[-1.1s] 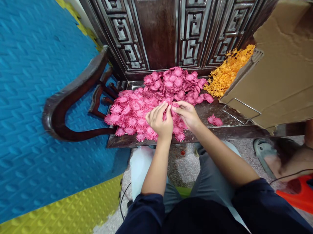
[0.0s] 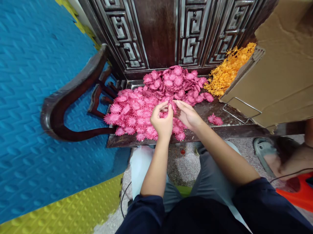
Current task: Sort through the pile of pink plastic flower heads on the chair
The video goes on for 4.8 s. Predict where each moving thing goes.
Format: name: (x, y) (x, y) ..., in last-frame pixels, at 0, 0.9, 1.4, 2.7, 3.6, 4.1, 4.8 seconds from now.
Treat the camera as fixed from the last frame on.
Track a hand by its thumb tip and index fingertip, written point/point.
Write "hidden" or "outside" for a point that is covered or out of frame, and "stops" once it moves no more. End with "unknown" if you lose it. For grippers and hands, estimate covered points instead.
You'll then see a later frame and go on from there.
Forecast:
stack of pink plastic flower heads: (173, 105) (177, 109) (177, 109) (180, 108) (179, 107) (177, 106) (176, 102)
left hand: (170, 105)/(167, 102) (172, 105)/(173, 106) (173, 105)/(173, 102) (176, 109)/(175, 105) (173, 108)/(173, 105) (171, 108)/(172, 106) (163, 108)/(162, 105)
right hand: (176, 103)/(173, 102) (179, 99)/(172, 103) (179, 98)/(172, 102) (180, 104)/(179, 105) (183, 105)/(181, 104) (181, 104)/(180, 104) (181, 103)/(181, 103)

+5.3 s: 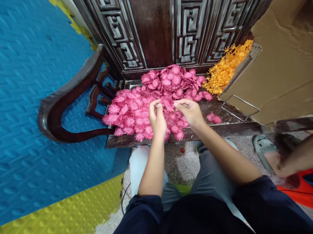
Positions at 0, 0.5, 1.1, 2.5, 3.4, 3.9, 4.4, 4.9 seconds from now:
stack of pink plastic flower heads: (169, 105) (173, 106) (175, 102) (175, 107) (172, 107) (173, 107) stops
left hand: (161, 104)/(161, 102) (171, 105)/(170, 104) (166, 105)/(166, 108) (175, 108)/(175, 107) (169, 107)/(167, 111) (171, 107)/(172, 108) (174, 108)/(173, 108) (175, 108)/(174, 107)
right hand: (174, 104)/(174, 104) (175, 103)/(176, 103) (181, 103)/(182, 103) (176, 106)/(177, 105) stops

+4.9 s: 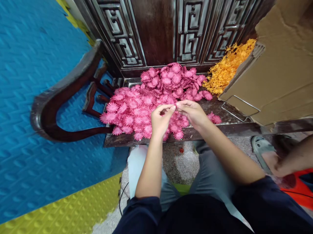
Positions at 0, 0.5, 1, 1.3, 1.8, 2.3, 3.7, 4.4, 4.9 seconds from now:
stack of pink plastic flower heads: (176, 106) (175, 107) (175, 107) (173, 107) (173, 106) (196, 90) (175, 107) (176, 102) (206, 86)
pink plastic flower head: hidden hidden hidden hidden hidden hidden hidden (166, 103) (117, 107)
left hand: (175, 107)/(174, 106) (175, 108)/(173, 106) (174, 108)/(173, 107) (171, 107)/(172, 108) (169, 104)/(169, 108) (131, 107)/(133, 108) (173, 107)/(173, 108) (159, 105)/(160, 108) (119, 110)/(120, 112)
right hand: (177, 105)/(177, 104) (176, 108)/(176, 107) (176, 109)/(176, 107) (176, 109)/(176, 107) (177, 105)/(177, 104) (197, 94)/(199, 94) (176, 105)/(178, 105) (183, 103)/(183, 101) (211, 86)/(210, 89)

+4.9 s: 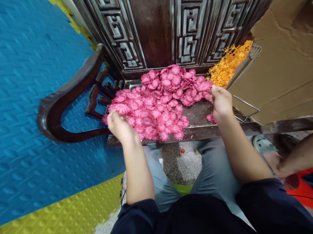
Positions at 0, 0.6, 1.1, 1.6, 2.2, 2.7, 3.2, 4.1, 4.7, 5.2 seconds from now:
stack of pink plastic flower heads: (205, 86) (180, 107) (173, 109) (172, 108) (171, 107) (169, 108) (171, 109) (176, 110) (183, 109) (181, 114)
left hand: (120, 111)/(121, 113) (162, 105)/(158, 108) (172, 109)/(168, 111) (172, 108)/(169, 108) (171, 108)/(168, 109) (168, 109)/(165, 110) (168, 109)/(167, 110) (173, 107)/(171, 110) (167, 105)/(162, 102) (184, 114)/(183, 113)
right hand: (209, 87)/(209, 90) (179, 106)/(181, 107) (173, 109)/(175, 112) (171, 109)/(174, 112) (172, 109)/(173, 107) (171, 112)/(169, 110) (174, 109)/(174, 110) (177, 107)/(177, 107) (177, 102)/(179, 108) (176, 103)/(178, 109)

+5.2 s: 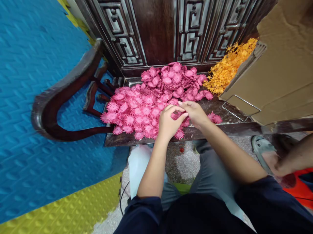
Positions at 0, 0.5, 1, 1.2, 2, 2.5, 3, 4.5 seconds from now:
stack of pink plastic flower heads: (183, 114) (184, 115) (182, 113) (182, 112) (185, 112) (175, 110) (177, 98) hidden
left hand: (186, 114)/(185, 113) (182, 112)/(183, 112) (178, 109)/(178, 110) (178, 110)/(178, 110) (179, 109)/(178, 110) (172, 110)/(173, 107) (159, 104)/(159, 107) (123, 116)/(120, 117)
right hand: (178, 102)/(180, 108) (178, 100)/(179, 108) (180, 103)/(175, 105) (179, 100)/(174, 106) (183, 97)/(178, 103) (177, 106)/(177, 107) (181, 99)/(183, 102) (151, 143)/(151, 144)

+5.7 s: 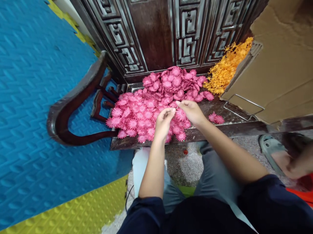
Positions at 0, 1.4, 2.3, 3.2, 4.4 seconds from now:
pink plastic flower head: (178, 112) (171, 107) (168, 111) (167, 112) (168, 109)
left hand: (175, 109)/(176, 111) (171, 109)/(171, 107) (165, 108)/(166, 110) (166, 111)/(165, 110) (148, 108)/(147, 110)
right hand: (176, 101)/(179, 110) (172, 105)/(171, 108) (170, 109)/(169, 109) (169, 111)/(168, 112) (177, 109)/(176, 111)

